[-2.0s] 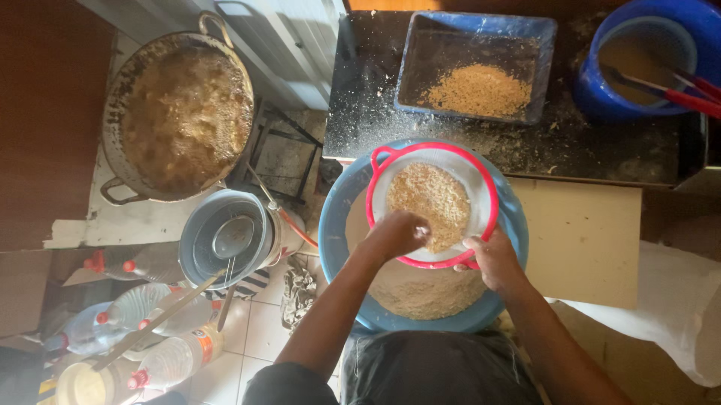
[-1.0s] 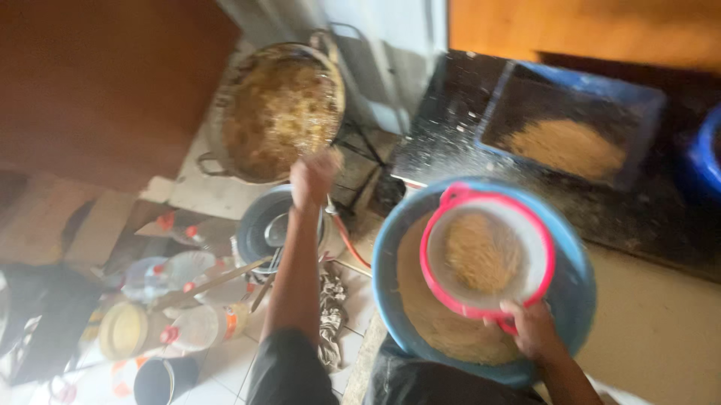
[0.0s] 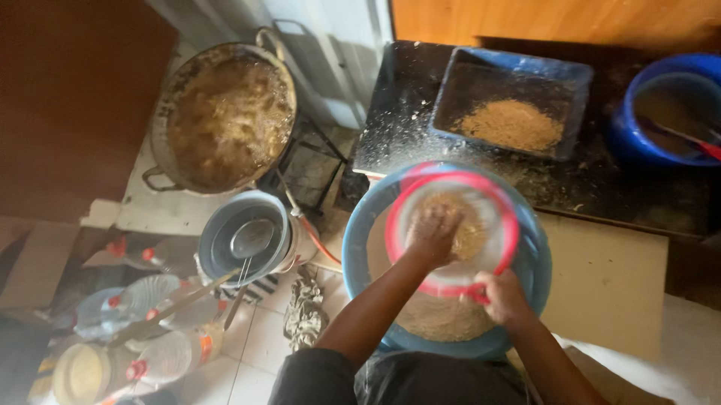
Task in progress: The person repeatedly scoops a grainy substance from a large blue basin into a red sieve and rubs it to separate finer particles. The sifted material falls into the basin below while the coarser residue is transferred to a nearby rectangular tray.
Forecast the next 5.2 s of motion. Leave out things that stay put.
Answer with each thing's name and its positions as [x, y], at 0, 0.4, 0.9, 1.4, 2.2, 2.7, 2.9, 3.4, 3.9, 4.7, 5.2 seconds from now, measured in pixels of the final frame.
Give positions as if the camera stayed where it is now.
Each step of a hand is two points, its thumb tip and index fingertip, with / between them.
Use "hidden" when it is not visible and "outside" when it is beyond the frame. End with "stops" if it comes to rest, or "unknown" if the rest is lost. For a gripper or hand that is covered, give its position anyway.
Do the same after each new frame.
red-rimmed plastic sieve: [453, 233] [443, 245] [429, 251] [448, 234] [474, 244] [478, 240] [473, 244] [467, 244] [456, 241] [464, 252] [470, 245]
left hand: [453, 259]/[455, 214] [440, 244]/[446, 235] [457, 253]/[466, 233] [395, 224]/[394, 222] [399, 216]/[403, 215] [398, 218]/[406, 218] [405, 218]/[411, 214] [466, 244]/[471, 240] [465, 248]/[464, 245] [295, 163]/[285, 161] [399, 223]/[394, 219]
right hand: [481, 277]/[482, 263] [474, 277]/[470, 266] [470, 279]/[472, 265] [480, 270]/[481, 259] [481, 293]/[487, 281] [486, 286]/[487, 285] [499, 285]/[501, 277] [499, 282]/[503, 270] [489, 279]/[494, 262] [489, 287]/[489, 279] [485, 291]/[483, 295]

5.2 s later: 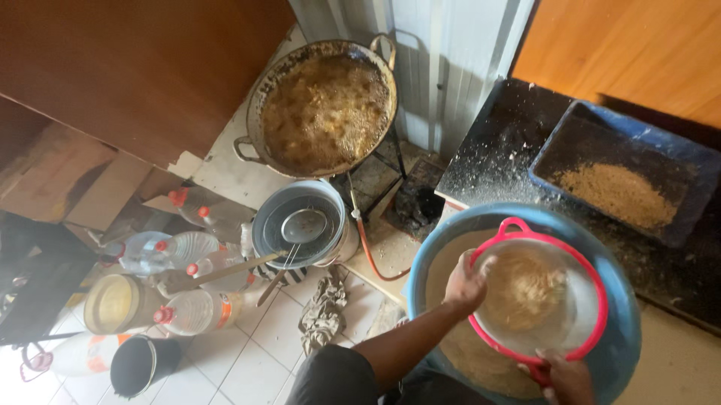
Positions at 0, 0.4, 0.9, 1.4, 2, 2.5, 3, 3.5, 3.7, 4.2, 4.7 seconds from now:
red-rimmed plastic sieve: [536, 297] [577, 274] [647, 186] outside [596, 309] [539, 293] [522, 295] [498, 284] [513, 277] [524, 279] [542, 281]
left hand: [483, 255]/[473, 248] [471, 242]/[487, 243] [517, 307]/[505, 278] [555, 350]/[561, 318] [544, 306]/[550, 293] [476, 291]/[442, 268] [519, 310]/[493, 279] [545, 325]/[527, 286] [541, 333]/[530, 288] [532, 334]/[534, 292] [540, 330]/[543, 295]
right hand: [543, 350]/[539, 353] [595, 331]/[591, 325] [672, 236]/[695, 192] outside [638, 370]/[662, 346] [569, 327]/[588, 288] [545, 335]/[547, 326] [523, 337]/[534, 325] [522, 328]/[522, 321] [520, 337]/[524, 325] [510, 344]/[519, 331]

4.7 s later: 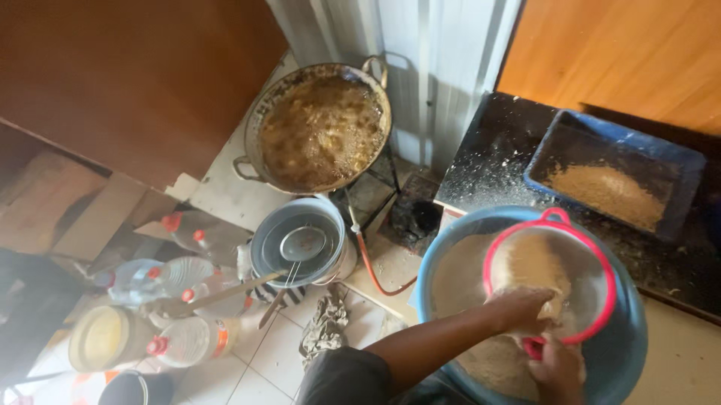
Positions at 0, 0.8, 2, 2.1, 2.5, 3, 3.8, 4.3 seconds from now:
red-rimmed plastic sieve: [550, 281] [537, 282] [529, 296] [513, 292] [505, 304] [508, 294] [525, 292] [520, 289]
left hand: [554, 328]/[553, 295] [535, 307]/[543, 271] [508, 306]/[527, 288] [507, 325]/[524, 306] [516, 307]/[529, 288] [518, 320]/[532, 300] [509, 322]/[515, 316] [494, 278]/[497, 273]
right hand: [523, 346]/[531, 332] [538, 340]/[541, 327] [536, 345]/[533, 335] [537, 347]/[542, 336] [537, 349]/[542, 332] [542, 347]/[554, 328] [544, 343]/[547, 331] [546, 341]/[555, 322]

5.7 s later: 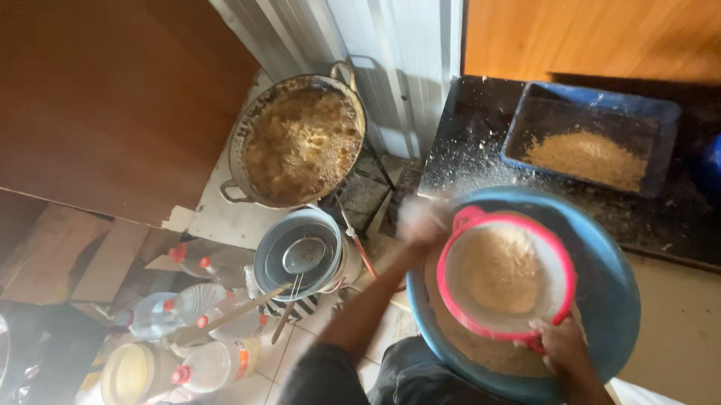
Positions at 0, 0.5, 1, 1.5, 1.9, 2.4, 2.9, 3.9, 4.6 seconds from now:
red-rimmed plastic sieve: [506, 277] [500, 274] [500, 269] [527, 268] [495, 278] [516, 274] [517, 274] [522, 273] [498, 274]
left hand: [434, 197]/[426, 195] [528, 294]/[533, 245] [514, 287]/[523, 264] [503, 290]/[517, 280] [507, 285]/[526, 270] [524, 288]/[527, 249] [523, 295]/[532, 250] [490, 271]/[501, 250] [523, 296]/[532, 287]

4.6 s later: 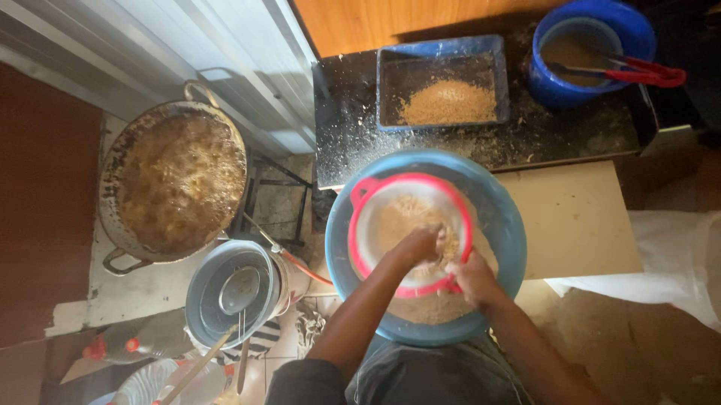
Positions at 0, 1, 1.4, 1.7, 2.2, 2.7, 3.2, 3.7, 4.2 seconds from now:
red-rimmed plastic sieve: [411, 234] [419, 229] [435, 210] [470, 143] [447, 82] [549, 81] [470, 194] [418, 235] [426, 234]
left hand: [438, 244]/[443, 233] [367, 219]/[364, 216] [350, 221]/[362, 219] [385, 197]/[405, 204] [453, 269]/[436, 236] [425, 276]/[424, 264] [454, 253]/[450, 247] [400, 251]/[370, 253] [431, 261]/[412, 243]
right hand: [454, 261]/[453, 247] [462, 253]/[461, 237] [465, 246]/[464, 238] [503, 177]/[505, 172] [484, 107]/[473, 70] [569, 139]/[611, 110] [521, 218]/[531, 181] [456, 251]/[447, 212] [463, 252]/[462, 236]

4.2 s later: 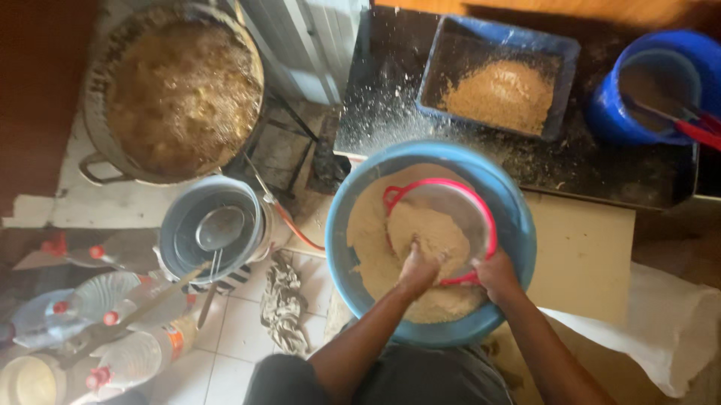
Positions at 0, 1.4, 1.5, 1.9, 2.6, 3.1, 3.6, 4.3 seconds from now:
red-rimmed plastic sieve: [442, 232] [428, 229] [446, 217] [425, 232] [423, 222] [444, 218] [448, 225] [428, 238]
left hand: [442, 261]/[425, 238] [461, 271]/[454, 228] [458, 273]/[456, 234] [447, 252]/[449, 213] [439, 248]/[449, 223] [433, 254]/[442, 235] [445, 226]/[446, 220] [449, 228]/[447, 221]
right hand: [475, 260]/[478, 244] [460, 261]/[459, 256] [456, 264]/[456, 258] [450, 270]/[451, 263] [454, 265]/[455, 251] [468, 268]/[481, 253] [465, 266]/[457, 254] [464, 268]/[466, 254]

